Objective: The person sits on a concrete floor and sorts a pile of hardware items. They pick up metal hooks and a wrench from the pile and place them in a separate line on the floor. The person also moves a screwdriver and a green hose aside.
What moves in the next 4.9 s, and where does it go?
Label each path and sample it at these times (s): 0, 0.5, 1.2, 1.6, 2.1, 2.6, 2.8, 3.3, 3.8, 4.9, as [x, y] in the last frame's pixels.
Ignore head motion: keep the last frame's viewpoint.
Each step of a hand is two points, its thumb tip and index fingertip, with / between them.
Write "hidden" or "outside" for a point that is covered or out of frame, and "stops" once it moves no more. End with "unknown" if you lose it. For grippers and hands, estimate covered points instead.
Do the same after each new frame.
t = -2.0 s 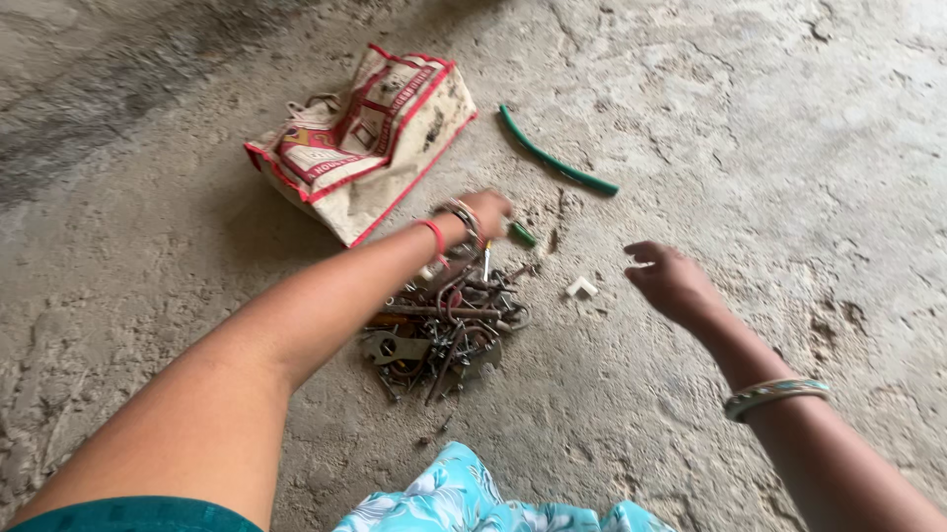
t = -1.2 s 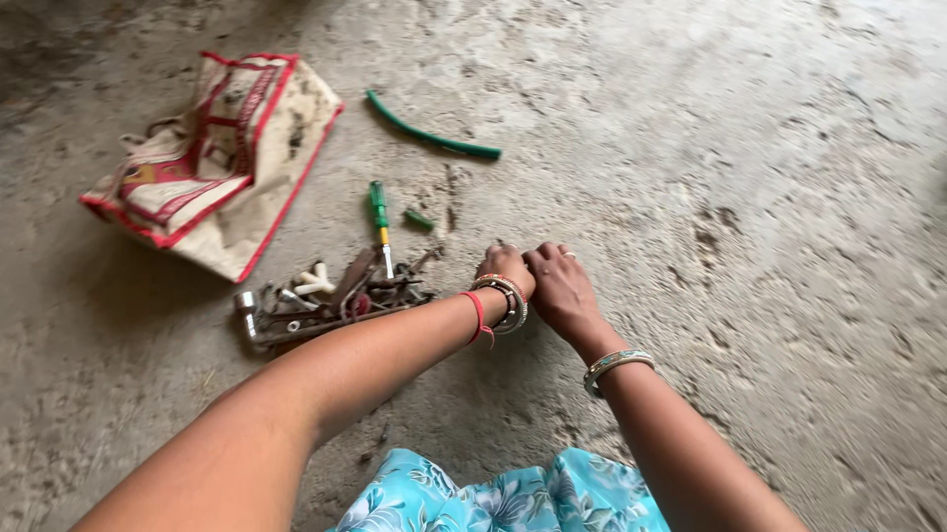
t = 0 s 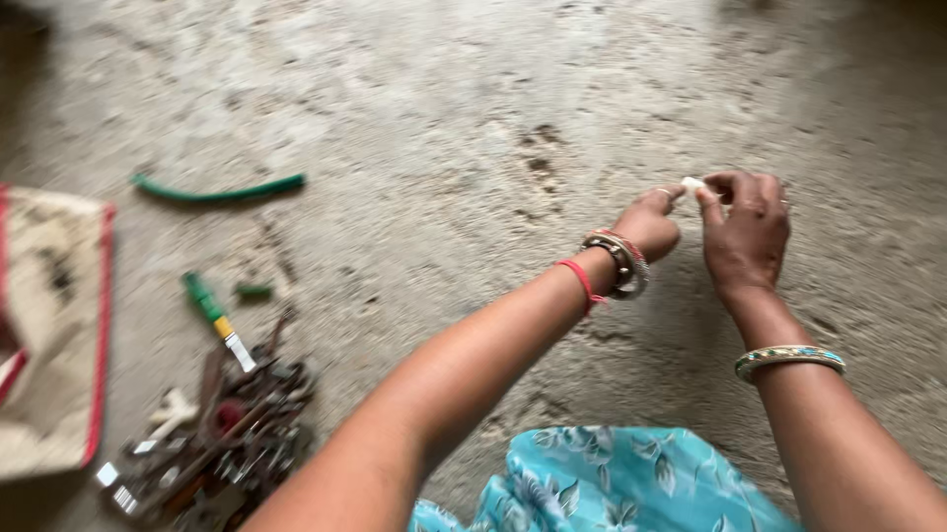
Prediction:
white plastic elbow fitting: [692, 186] [752, 213] hidden hidden hidden hidden [728, 229] stops
flat pointed metal hook: hidden hidden hidden [243, 393] [273, 367] [305, 296] [404, 233] [564, 175] [627, 135] hidden
left hand: [661, 222]/[678, 182] [710, 246]/[721, 203] [277, 290]/[274, 252] [248, 378]/[246, 353] [274, 362]/[271, 336] [327, 312]/[325, 302] [411, 266]/[420, 258] [544, 209]/[542, 193] [612, 172]/[604, 154] [383, 196]/[384, 175]
right hand: [701, 192]/[713, 185] [759, 217]/[780, 203] [303, 264]/[296, 256] [252, 376]/[258, 355] [280, 360]/[293, 345] [326, 288]/[325, 272] [430, 208]/[433, 197] [599, 161]/[591, 152] [660, 126]/[650, 120] [460, 127]/[458, 126]

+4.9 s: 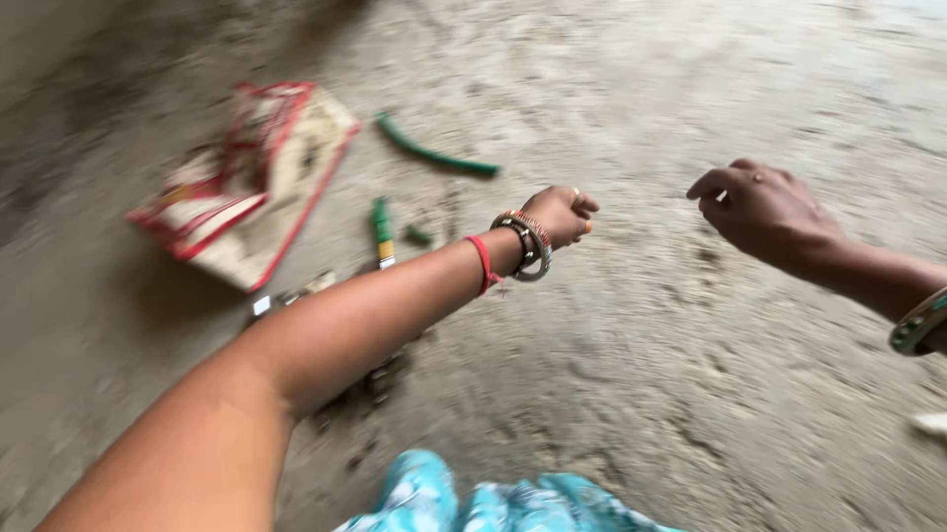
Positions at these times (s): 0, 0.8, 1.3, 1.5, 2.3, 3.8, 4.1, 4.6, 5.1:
rusty J-hook with nut: hidden [409, 314] [380, 314] [392, 310] [648, 233] [783, 224] stops
dark metal J-hook: hidden hidden hidden hidden hidden hidden hidden [349, 315] [379, 300]
left hand: [587, 226]/[595, 208] [391, 287]/[397, 271] [371, 296]/[383, 287] [376, 289]/[387, 290] [632, 233]/[618, 205] [557, 237]/[567, 219] [468, 258]/[476, 237] [368, 276]/[366, 272] [396, 294]/[412, 288]
right hand: [705, 202]/[698, 200] [431, 293]/[433, 291] [389, 322]/[402, 325] [399, 334]/[401, 323] [649, 245]/[658, 246] [594, 221]/[595, 217] [486, 245]/[490, 241] [397, 300]/[399, 297] [400, 296]/[402, 279]

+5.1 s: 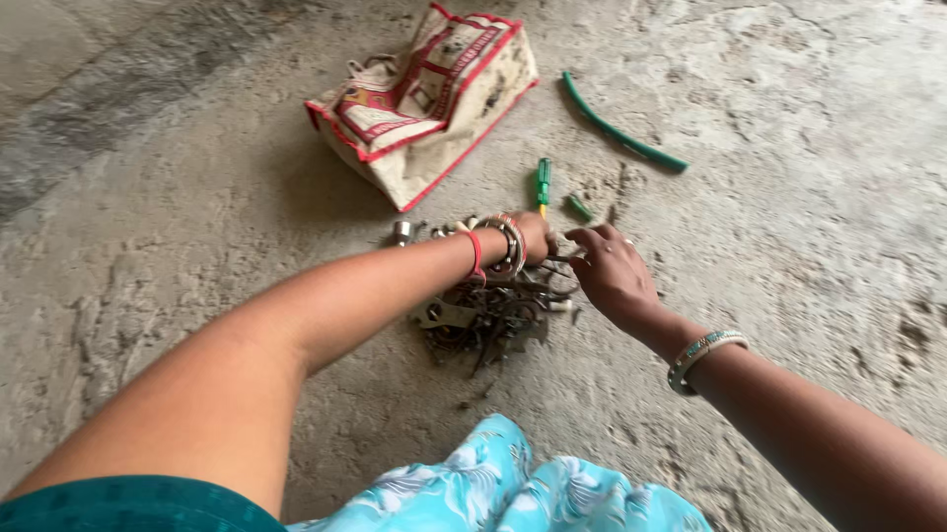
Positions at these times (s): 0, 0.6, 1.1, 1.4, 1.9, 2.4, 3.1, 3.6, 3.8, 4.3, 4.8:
dark metal J-hook: [562, 257] [764, 256] outside outside outside outside stops
long rusty J-hook: hidden hidden hidden hidden hidden hidden [571, 288] [565, 310] [575, 298] [719, 246] [914, 228]
left hand: [540, 256]/[556, 255] [721, 235]/[719, 222] [892, 263]/[896, 225] [876, 263]/[894, 224] [874, 268]/[889, 231] [773, 261]/[793, 237] [560, 261]/[551, 258] [547, 291]/[541, 278] [591, 277]/[580, 272] [694, 242]/[663, 255] [843, 278]/[821, 257]
right hand: [572, 259]/[574, 242] [753, 283]/[755, 281] [927, 277]/[931, 282] [922, 259]/[928, 267] [904, 254]/[929, 249] [840, 241]/[841, 239] [583, 284]/[583, 283] [559, 320]/[562, 318] [564, 318]/[571, 316] [702, 268]/[704, 261] [880, 246]/[880, 246]

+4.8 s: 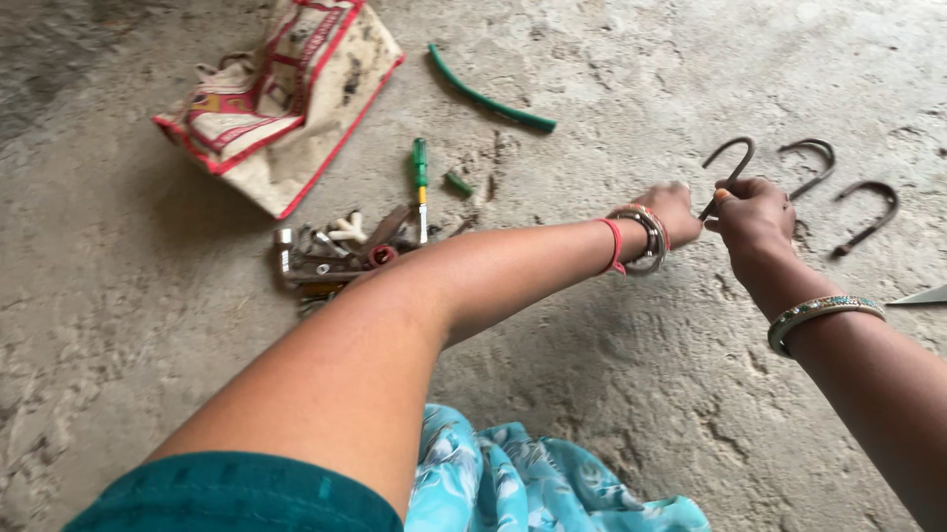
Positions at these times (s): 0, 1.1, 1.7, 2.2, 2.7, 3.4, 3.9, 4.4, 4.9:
long rusty J-hook: [735, 171] [720, 135] [724, 133] [737, 125] [766, 132] stops
short rusty J-hook: hidden [441, 266] [441, 266] [441, 266] [449, 268] [461, 270] [503, 227] [653, 234] [894, 217]
cream plastic elbow fitting: [443, 289] [443, 289] [443, 289] [443, 289] [443, 289] [443, 289] [482, 310] [491, 303] [500, 297]
left hand: [699, 224]/[682, 207] [676, 207]/[690, 164] [658, 198]/[673, 180] [656, 202]/[672, 177] [600, 208]/[618, 192] [450, 234]/[467, 222] [500, 221]/[503, 208] [665, 192]/[667, 198] [855, 235]/[831, 212]
right hand: [720, 191]/[723, 190] [701, 155]/[721, 147] [677, 169]/[697, 160] [683, 165]/[701, 157] [628, 179]/[634, 176] [468, 275]/[467, 267] [519, 209]/[521, 214] [658, 220]/[678, 218] [865, 234]/[853, 244]

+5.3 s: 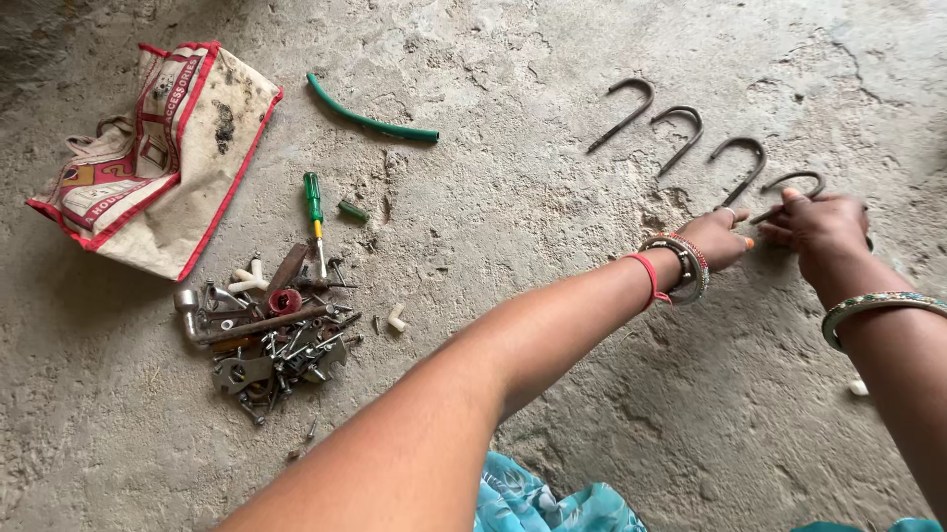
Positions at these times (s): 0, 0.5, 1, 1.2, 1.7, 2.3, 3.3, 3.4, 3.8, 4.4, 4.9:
left hand: [749, 241]/[743, 208] [734, 227]/[734, 192] [645, 215]/[655, 178] [551, 209]/[563, 177] [349, 253]/[359, 234] [292, 275]/[303, 260] [316, 293]/[325, 289] [317, 290]/[325, 289] [304, 286]/[304, 305] [311, 293]/[313, 308] [295, 268]/[297, 302]
right hand: [786, 190]/[800, 198] [774, 204]/[818, 186] [796, 206]/[840, 195] [653, 189]/[652, 178] [367, 272]/[374, 266] [312, 337]/[318, 335] [272, 373]/[279, 369] [281, 360]/[283, 357] [308, 326]/[325, 331] [299, 389]/[287, 380] [298, 311]/[300, 307]

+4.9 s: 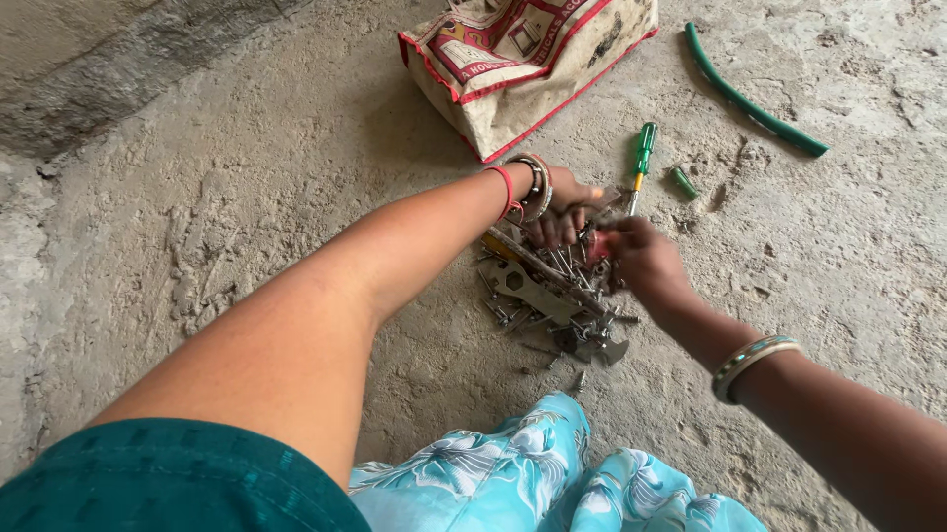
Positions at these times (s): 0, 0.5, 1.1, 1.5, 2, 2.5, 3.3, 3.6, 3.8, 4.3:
wide rusty J-hook with nut: [618, 244] [678, 238] [877, 306] outside outside outside outside hidden hidden hidden
left hand: [597, 194]/[577, 227] [643, 213]/[642, 226] [807, 273]/[800, 276] outside outside outside outside outside outside [682, 202]/[691, 179]
right hand: [610, 238]/[603, 235] [670, 255]/[676, 241] [861, 319]/[870, 306] outside outside outside outside outside outside [738, 227]/[731, 225]

